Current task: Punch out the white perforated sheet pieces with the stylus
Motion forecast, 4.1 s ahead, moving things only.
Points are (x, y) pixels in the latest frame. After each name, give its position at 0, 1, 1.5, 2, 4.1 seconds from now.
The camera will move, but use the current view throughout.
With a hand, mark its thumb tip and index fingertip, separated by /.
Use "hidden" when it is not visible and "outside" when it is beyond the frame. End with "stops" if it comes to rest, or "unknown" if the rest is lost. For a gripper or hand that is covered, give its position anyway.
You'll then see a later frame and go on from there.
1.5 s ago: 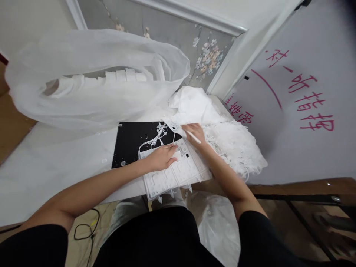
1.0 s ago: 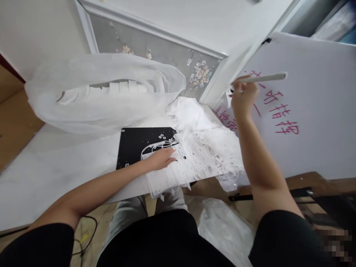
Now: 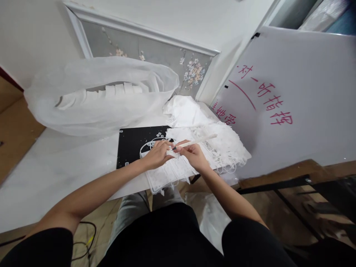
white stylus: (195, 141) (195, 125) (197, 124) (182, 133) (211, 97)
white perforated printed sheet: (174, 165) (175, 159) (173, 157) (162, 158) (162, 159)
stack of white punched-out strips: (159, 157) (155, 158) (143, 159) (130, 152) (145, 152)
left hand: (175, 156)/(171, 151) (166, 158)/(163, 158) (156, 155)/(153, 156) (146, 153)/(145, 153) (159, 151)/(160, 149)
right hand: (176, 147)/(175, 153) (182, 126)/(180, 126) (185, 123)/(184, 124) (168, 131)/(167, 131) (186, 100)/(185, 103)

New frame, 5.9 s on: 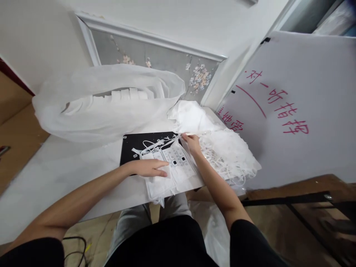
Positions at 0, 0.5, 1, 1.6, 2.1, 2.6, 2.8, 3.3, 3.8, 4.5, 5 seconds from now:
white stylus: (191, 135) (193, 128) (185, 140) (184, 140) (178, 143) (181, 143) (180, 145) (178, 145) (181, 143) (180, 144) (181, 152)
stack of white punched-out strips: hidden (149, 175) (154, 171) (157, 171) (157, 172) (159, 169) (158, 170) stops
right hand: (184, 133)/(183, 136) (179, 129)/(179, 131) (178, 143)/(176, 145) (178, 142)/(176, 144) (175, 145)/(174, 147) (175, 146)/(174, 147) (175, 146)/(173, 148) (174, 148)/(172, 150) (176, 146)/(174, 148) (174, 147)/(172, 148) (174, 150)/(170, 150)

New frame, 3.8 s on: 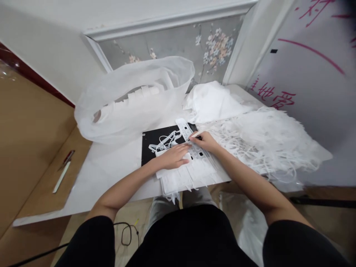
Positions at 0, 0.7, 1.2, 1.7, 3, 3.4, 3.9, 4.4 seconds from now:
white stylus: (196, 134) (196, 136) (198, 143) hidden (194, 115) (197, 127) (189, 133) (161, 156)
white perforated printed sheet: (194, 159) (193, 159) (194, 159) (190, 160) (173, 171) (173, 171) (173, 171) (179, 166)
stack of white punched-out strips: (174, 165) (174, 166) (174, 165) (173, 163) (173, 148) (171, 145) (147, 158) (77, 143)
left hand: (190, 162)/(192, 149) (190, 162)/(192, 148) (191, 163)/(193, 148) (190, 162)/(192, 148) (182, 153)/(184, 138) (181, 146)/(178, 133) (150, 145)/(149, 146) (77, 141)/(76, 139)

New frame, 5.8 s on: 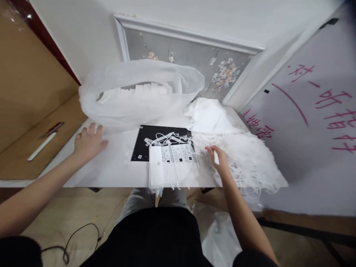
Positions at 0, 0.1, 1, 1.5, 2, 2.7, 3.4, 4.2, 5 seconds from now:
white stylus: (216, 156) (214, 152) (198, 123) (186, 125) (162, 146) (162, 152) (161, 166) (164, 162) (161, 171)
white perforated printed sheet: (174, 162) (174, 162) (173, 145) (170, 143) (168, 141) stops
stack of white punched-out strips: (89, 141) (86, 149) stops
left hand: (108, 139)/(104, 127) (129, 146)/(125, 138) (158, 138)/(160, 124) (152, 132)/(157, 131) (146, 162)/(154, 144) (149, 157)/(151, 140) (150, 157)/(149, 137) stops
right hand: (208, 146)/(207, 152) (204, 144)/(208, 149) (203, 123)/(200, 121) (188, 124)/(194, 118) (151, 149)/(152, 149) (151, 155)/(152, 155) (151, 158)/(149, 159) stops

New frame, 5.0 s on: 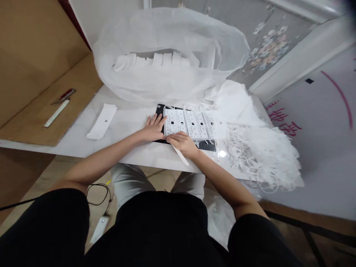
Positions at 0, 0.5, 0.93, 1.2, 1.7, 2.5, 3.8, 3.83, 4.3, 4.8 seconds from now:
white stylus: (180, 154) (197, 126) (259, 72) (307, 52) (270, 98) (186, 131) (185, 137) (190, 133) (204, 132) (226, 131)
white perforated printed sheet: (189, 124) (187, 121) (213, 106) (225, 93) (190, 121) (190, 120) (188, 118) (188, 117) (202, 121) (189, 119)
left hand: (167, 137)/(166, 116) (167, 137)/(167, 117) (166, 137)/(170, 118) (166, 138)/(170, 119) (166, 136)/(168, 116) (167, 133)/(167, 115) (167, 132)/(166, 113) (167, 132)/(166, 113) (168, 132)/(168, 114) (179, 136)/(179, 112)
right hand: (170, 142)/(166, 141) (186, 116)/(182, 116) (248, 64)/(241, 71) (285, 50)/(281, 50) (239, 98)/(239, 98) (173, 131)/(171, 132) (179, 127)/(173, 126) (183, 122)/(177, 121) unknown

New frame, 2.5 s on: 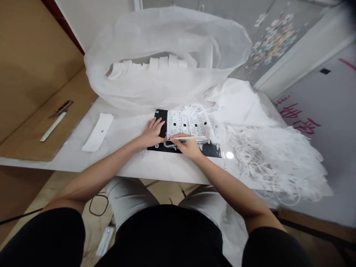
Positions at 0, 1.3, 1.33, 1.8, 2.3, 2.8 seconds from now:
white stylus: (186, 138) (185, 144) (190, 140) (205, 139) (230, 138) (216, 135)
white perforated printed sheet: (189, 125) (187, 123) (188, 122) (204, 126) (187, 126) (192, 121)
left hand: (167, 140)/(165, 121) (167, 138)/(165, 119) (167, 138)/(165, 119) (168, 138)/(167, 120) (178, 144)/(177, 118) (174, 133)/(172, 134)
right hand: (171, 138)/(169, 140) (178, 133)/(172, 132) (182, 127)/(176, 127) unknown

